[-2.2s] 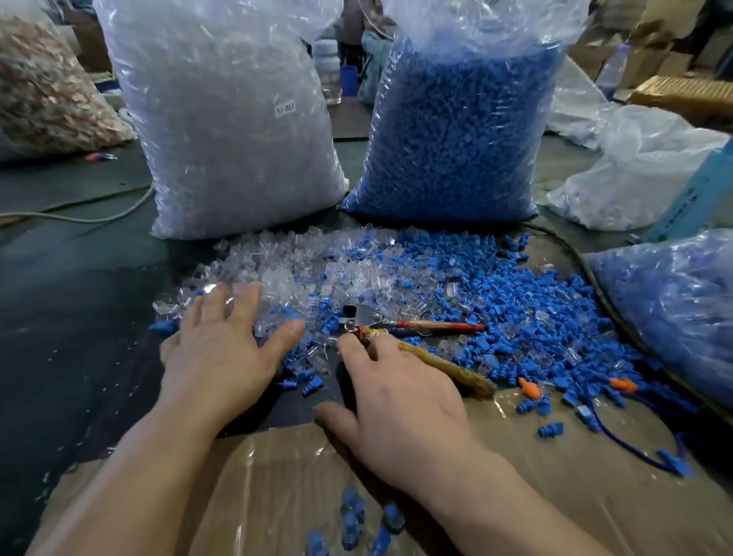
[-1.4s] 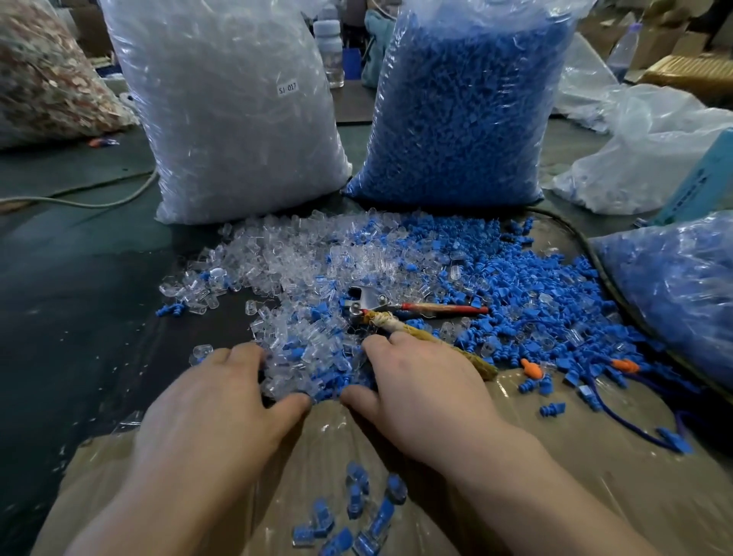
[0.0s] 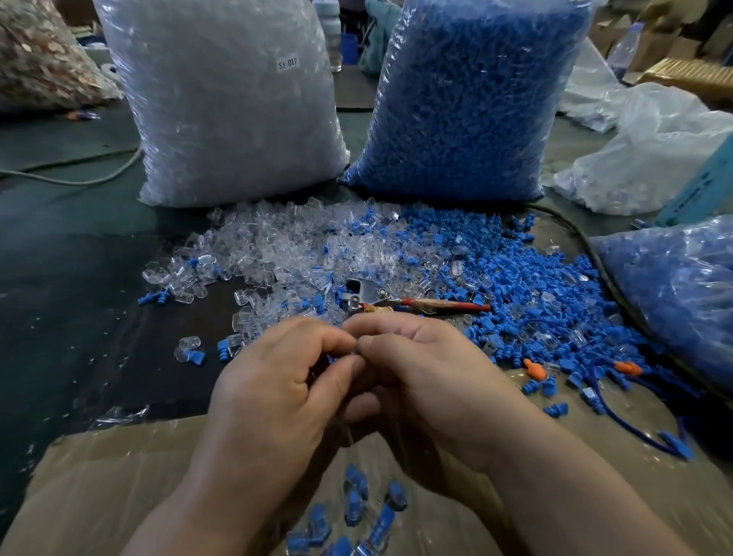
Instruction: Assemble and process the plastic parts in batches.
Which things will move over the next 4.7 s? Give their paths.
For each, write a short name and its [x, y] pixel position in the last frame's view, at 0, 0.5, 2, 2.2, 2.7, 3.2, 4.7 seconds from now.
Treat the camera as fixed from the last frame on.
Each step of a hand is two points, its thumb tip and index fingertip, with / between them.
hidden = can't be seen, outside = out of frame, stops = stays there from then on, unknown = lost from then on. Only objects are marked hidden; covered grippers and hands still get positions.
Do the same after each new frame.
pliers with red and yellow taped handles: [410, 305] [410, 305] [410, 305] [410, 305] [410, 305] [398, 320] [385, 354]
small blue and clear plastic parts: [337, 358] [322, 355] [335, 343] [336, 345] [334, 358] [323, 349] [308, 335]
left hand: [359, 356]/[362, 346] [313, 323]/[319, 331] [336, 351]/[332, 339] [330, 350]/[332, 336] [339, 360]/[334, 345] [318, 357]/[319, 344] [298, 347]/[308, 335]
right hand: [352, 342]/[329, 341] [370, 327]/[351, 329] [340, 343]/[347, 337] [344, 349]/[332, 340] [344, 354]/[328, 347] [387, 345]/[407, 283] [391, 387]/[364, 319]

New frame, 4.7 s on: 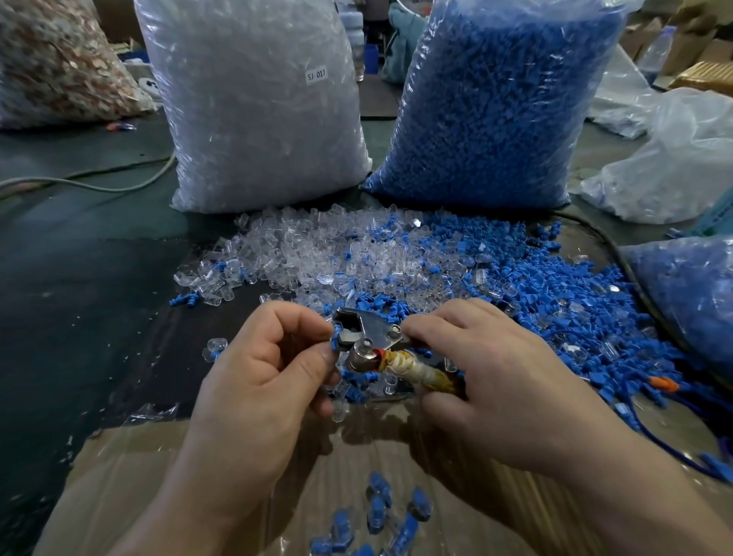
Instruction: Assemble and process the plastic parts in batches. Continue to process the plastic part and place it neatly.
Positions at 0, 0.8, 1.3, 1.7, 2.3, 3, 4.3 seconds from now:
pliers with red and yellow taped handles: [415, 362] [419, 335] [438, 332] stops
small blue and clear plastic parts: [334, 340] [348, 361] [364, 358] [378, 372] hidden hidden hidden
small blue and clear plastic parts: hidden hidden hidden hidden hidden [363, 383] [333, 364]
left hand: [324, 352]/[336, 342] [340, 362]/[348, 348] [350, 345]/[359, 360] [383, 393]/[372, 365] [369, 418]/[354, 383] [367, 393]/[367, 362] [328, 358]/[334, 342]
right hand: [418, 396]/[390, 326] [401, 353]/[419, 298] [377, 361]/[384, 371] [395, 375]/[418, 417] [361, 383]/[389, 378] [362, 392]/[356, 366] [369, 352]/[371, 349]

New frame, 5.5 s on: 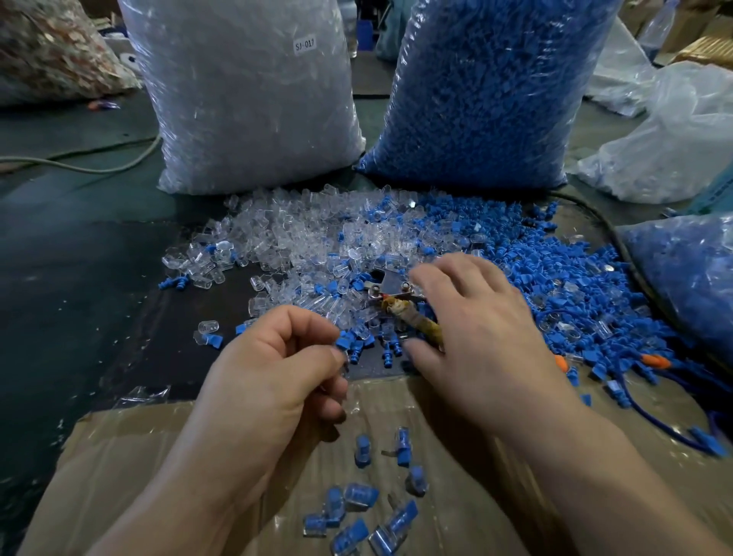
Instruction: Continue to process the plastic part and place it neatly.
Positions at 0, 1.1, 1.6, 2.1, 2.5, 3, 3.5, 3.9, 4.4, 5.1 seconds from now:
pliers with red and yellow taped handles: [410, 311] [398, 337] [402, 339] [412, 320] [421, 300] stops
small blue and clear plastic parts: [344, 342] [319, 316] [317, 315] [345, 342] [354, 338] [352, 391] [360, 456] stops
left hand: [335, 358]/[342, 343] [310, 322]/[319, 318] [305, 323]/[313, 314] [340, 336]/[345, 328] [340, 325]/[348, 344] [362, 390]/[360, 375] [373, 387]/[368, 387] [364, 363]/[379, 325] [363, 337]/[359, 332] [350, 346]/[352, 331]
right hand: [395, 335]/[403, 261] [405, 366]/[380, 303] [396, 361]/[391, 329] [379, 331]/[389, 295] [369, 334]/[375, 349] [386, 362]/[424, 385] [353, 361]/[385, 358] [360, 335]/[369, 342] [360, 326]/[353, 341] [365, 343]/[352, 349]

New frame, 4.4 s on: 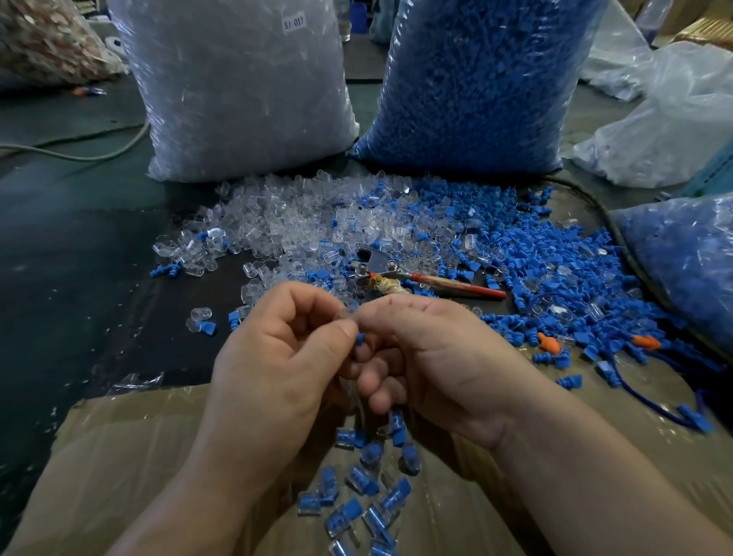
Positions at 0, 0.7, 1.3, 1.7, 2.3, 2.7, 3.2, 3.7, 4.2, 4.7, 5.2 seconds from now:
pliers with red and yellow taped handles: [407, 284] [407, 284] [407, 284] [407, 284] [407, 284] [407, 284] [400, 283] [376, 312] [382, 318] [410, 290] [405, 290]
small blue and clear plastic parts: [354, 328] [352, 329] [344, 315] [340, 323] [347, 330] [334, 331] [315, 312] [292, 300] [303, 299] [314, 323] [343, 333]
left hand: [352, 321]/[347, 317] [339, 331]/[340, 316] [337, 313]/[334, 317] [336, 329]/[348, 310] [345, 337]/[359, 318] [327, 340]/[330, 325] [310, 323]/[315, 311] [288, 308]/[293, 291] [296, 310]/[304, 290] [306, 329]/[313, 313] [334, 330]/[346, 312]
right hand: [349, 311]/[341, 326] [354, 328]/[341, 334] [358, 323]/[354, 315] [356, 325]/[339, 320] [349, 340]/[344, 332] [378, 318]/[381, 249] [411, 305]/[425, 256] [404, 348]/[377, 272] [387, 346]/[373, 299] [407, 314]/[428, 266] [352, 327]/[361, 308]

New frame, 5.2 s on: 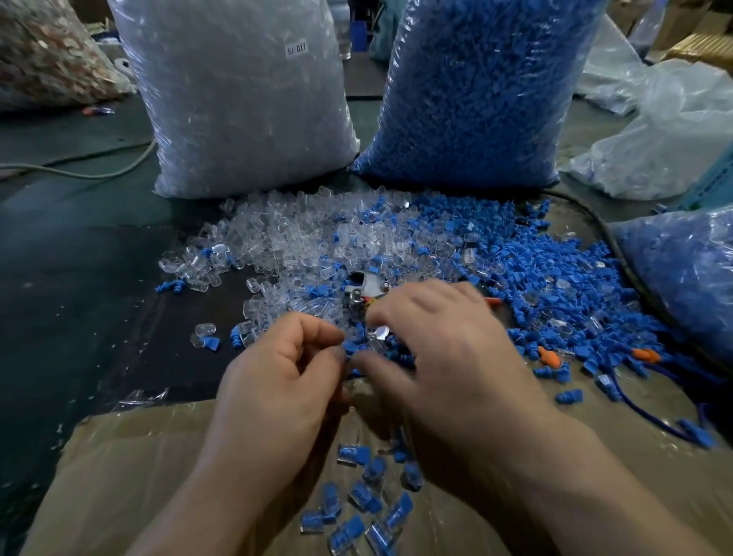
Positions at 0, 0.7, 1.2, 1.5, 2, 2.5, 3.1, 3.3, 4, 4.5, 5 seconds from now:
small blue and clear plastic parts: [347, 347] [375, 360] [361, 408] [383, 466] hidden hidden hidden hidden hidden hidden hidden
small blue and clear plastic parts: hidden hidden hidden hidden hidden hidden [336, 328] [319, 310] [350, 332] [344, 340] [345, 344]
left hand: [338, 344]/[349, 327] [370, 344]/[368, 359] [363, 407]/[364, 384] [384, 469]/[384, 437] [354, 364]/[340, 302] [350, 371]/[356, 336] [336, 335]/[348, 311] [314, 320]/[316, 295] [348, 346]/[361, 305] [330, 350]/[331, 314] [341, 356]/[343, 332]
right hand: [356, 342]/[365, 322] [371, 340]/[389, 376] [371, 384]/[404, 393] [384, 429]/[399, 420] [358, 354]/[360, 348] [367, 362]/[374, 368] [379, 326]/[387, 344] [379, 322]/[382, 340] [352, 337]/[351, 338] [348, 344]/[338, 338] [360, 346]/[338, 320]

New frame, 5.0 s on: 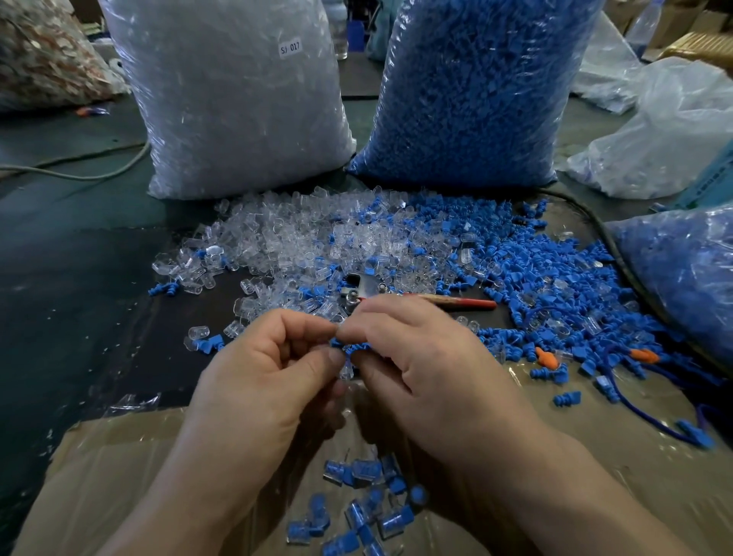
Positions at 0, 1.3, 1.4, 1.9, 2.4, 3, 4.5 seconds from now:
pliers with red and yellow taped handles: [373, 291] [374, 327] [374, 329] [379, 334] [396, 311] [381, 289] [381, 289]
small blue and clear plastic parts: [342, 345] [299, 311] [300, 312] [302, 313] [340, 349] [347, 336] hidden
left hand: [339, 357]/[341, 332] [293, 325]/[294, 307] [290, 327]/[295, 306] [294, 322]/[298, 305] [333, 347]/[339, 331] [338, 325]/[346, 358] [335, 351]/[336, 354]
right hand: [358, 347]/[336, 320] [399, 369]/[373, 300] [398, 368]/[373, 298] [386, 364]/[376, 320] [385, 327]/[402, 279] [348, 333]/[357, 355] [343, 358]/[342, 344]

